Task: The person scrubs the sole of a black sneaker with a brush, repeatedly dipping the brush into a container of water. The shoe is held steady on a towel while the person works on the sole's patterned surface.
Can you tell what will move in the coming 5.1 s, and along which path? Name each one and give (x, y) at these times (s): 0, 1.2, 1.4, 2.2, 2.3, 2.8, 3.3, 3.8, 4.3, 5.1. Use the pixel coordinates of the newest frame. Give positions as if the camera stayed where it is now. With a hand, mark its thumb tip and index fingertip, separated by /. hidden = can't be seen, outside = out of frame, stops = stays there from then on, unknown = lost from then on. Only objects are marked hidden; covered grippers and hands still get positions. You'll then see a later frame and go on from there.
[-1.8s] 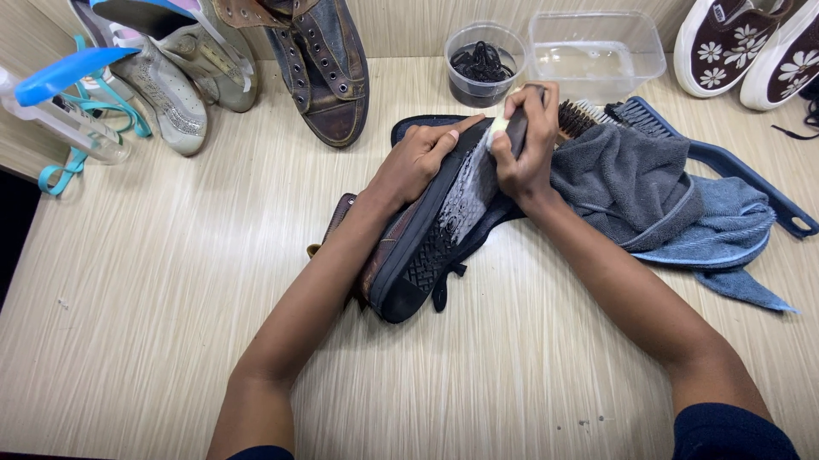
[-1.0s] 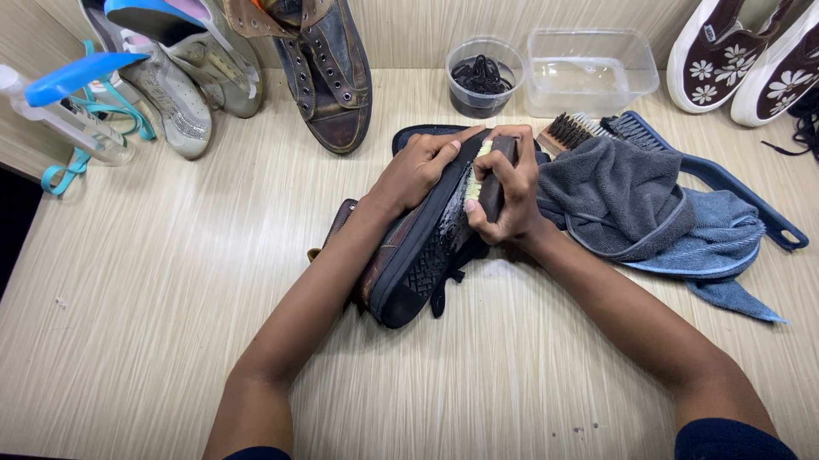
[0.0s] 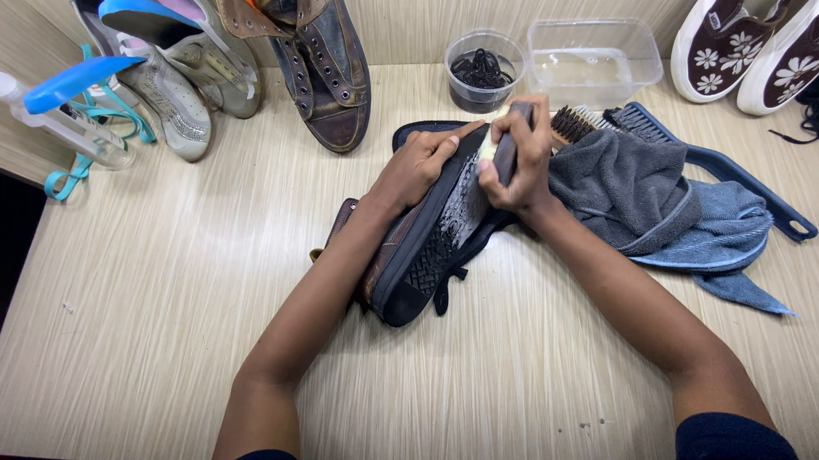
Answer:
dark scrub brush with yellow bristles: (504, 143) (508, 144) (500, 159) (512, 126) (493, 159) (517, 122) (504, 141) (493, 165) (482, 157) (492, 158)
left hand: (462, 132)/(488, 144) (455, 136)/(487, 122) (457, 136)/(491, 121) (455, 134)/(489, 121) (457, 137)/(483, 123) (454, 132)/(484, 119) (463, 128)/(484, 150) (468, 125)/(488, 147) (456, 140)/(473, 162) (457, 129)/(479, 131)
right hand: (479, 164)/(500, 143) (481, 167)/(499, 142) (475, 184)/(493, 159) (491, 129)/(504, 121) (470, 179)/(487, 157) (509, 117)/(509, 115) (481, 161)/(500, 140) (465, 184)/(488, 162) (454, 185)/(476, 157) (466, 185)/(485, 160)

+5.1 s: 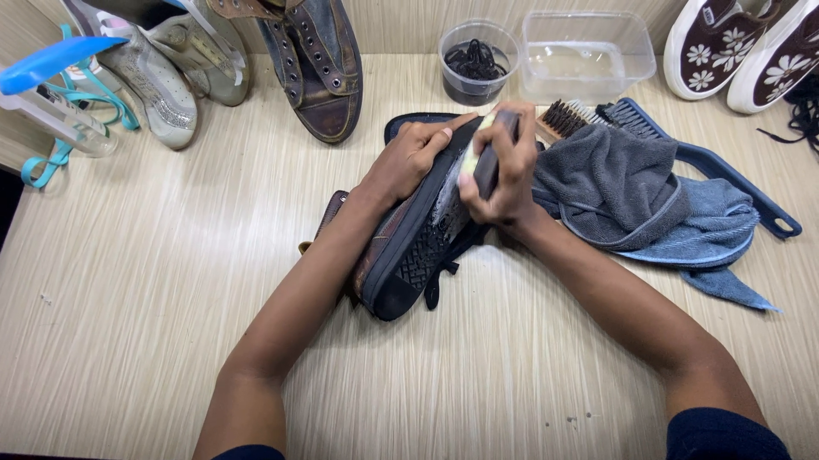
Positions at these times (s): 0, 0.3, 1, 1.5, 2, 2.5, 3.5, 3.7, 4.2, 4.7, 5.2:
dark scrub brush with yellow bristles: (488, 151) (501, 140) (491, 163) (505, 123) (492, 132) (494, 119) (572, 34) (578, 29) (499, 136) (482, 157) (513, 120)
right hand: (460, 178)/(480, 153) (472, 157)/(492, 137) (471, 189)/(480, 162) (487, 127)/(507, 106) (481, 145)/(489, 91) (487, 170)/(482, 63) (535, 39)/(628, 7) (541, 31)/outside (480, 158)/(496, 85) (458, 190)/(475, 142) (492, 127)/(506, 112)

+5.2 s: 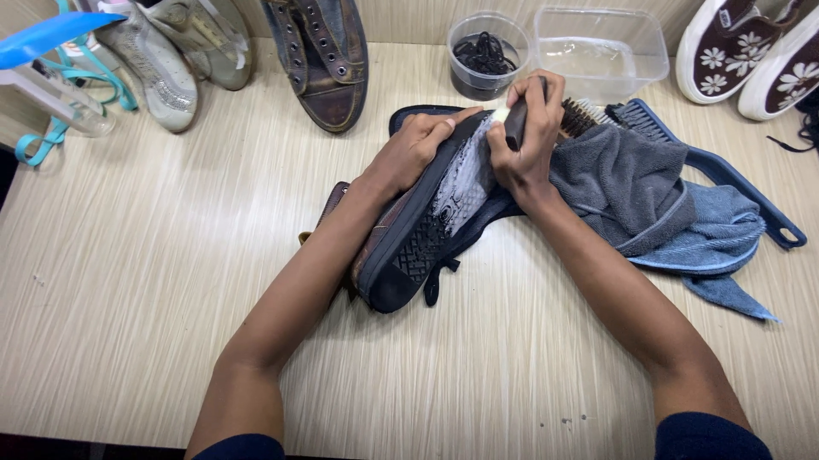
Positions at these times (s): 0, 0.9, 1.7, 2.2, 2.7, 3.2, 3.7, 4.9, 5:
dark scrub brush with yellow bristles: (517, 118) (507, 124) (506, 128) (483, 167) (512, 130) (509, 131) (486, 170) (493, 157) (497, 142)
left hand: (454, 119)/(485, 109) (457, 117)/(473, 143) (448, 116)/(479, 109) (450, 123)/(484, 109) stops
right hand: (495, 123)/(509, 108) (482, 134)/(503, 114) (485, 139)/(498, 119) (451, 202)/(470, 169) (481, 145)/(505, 124) (480, 155)/(501, 132) (457, 205)/(474, 174) (464, 192)/(479, 164) (465, 174)/(487, 146)

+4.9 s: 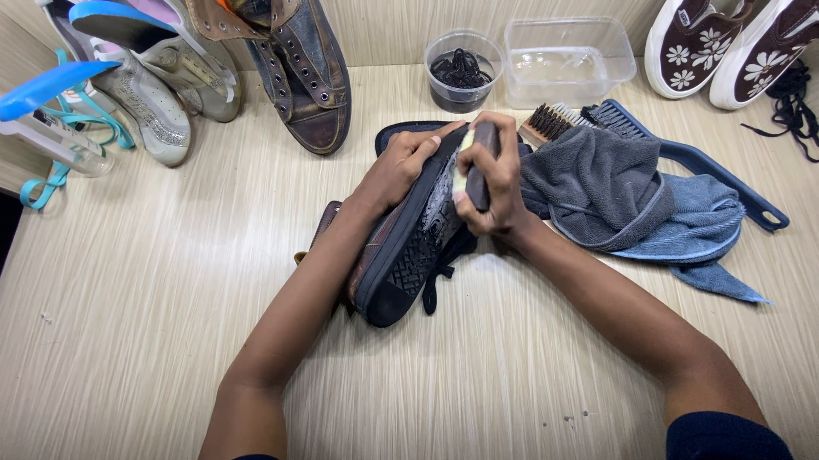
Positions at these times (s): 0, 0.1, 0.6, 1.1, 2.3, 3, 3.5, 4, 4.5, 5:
dark scrub brush with yellow bristles: (476, 165) (480, 150) (469, 175) (496, 130) (490, 133) (480, 151) (493, 132) (473, 176) (496, 134) (483, 153)
right hand: (451, 200)/(464, 173) (451, 183)/(471, 155) (445, 214)/(458, 183) (469, 146)/(490, 126) (467, 143)/(492, 112) (457, 165)/(483, 133) (471, 145)/(495, 119) (445, 208)/(462, 181) (467, 154)/(490, 132) (455, 181)/(479, 154)

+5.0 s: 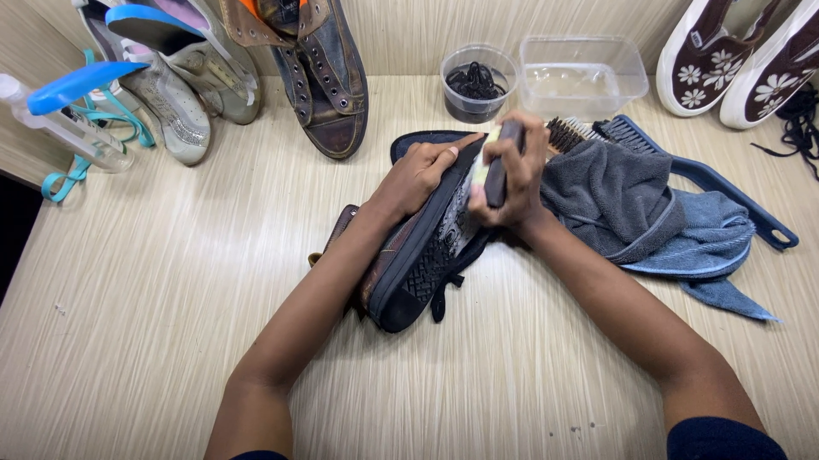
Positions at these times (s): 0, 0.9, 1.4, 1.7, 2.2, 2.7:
dark scrub brush with yellow bristles: (496, 164) (491, 173) (488, 177) (492, 172) (508, 145) (481, 186)
left hand: (458, 149)/(484, 133) (458, 149)/(488, 133) (459, 150)/(485, 136) (459, 149)/(487, 135) (465, 142)/(484, 162) (459, 148)/(488, 143)
right hand: (468, 190)/(492, 164) (465, 206)/(485, 177) (460, 207)/(480, 181) (464, 201)/(484, 175) (480, 158)/(502, 141) (456, 215)/(474, 189)

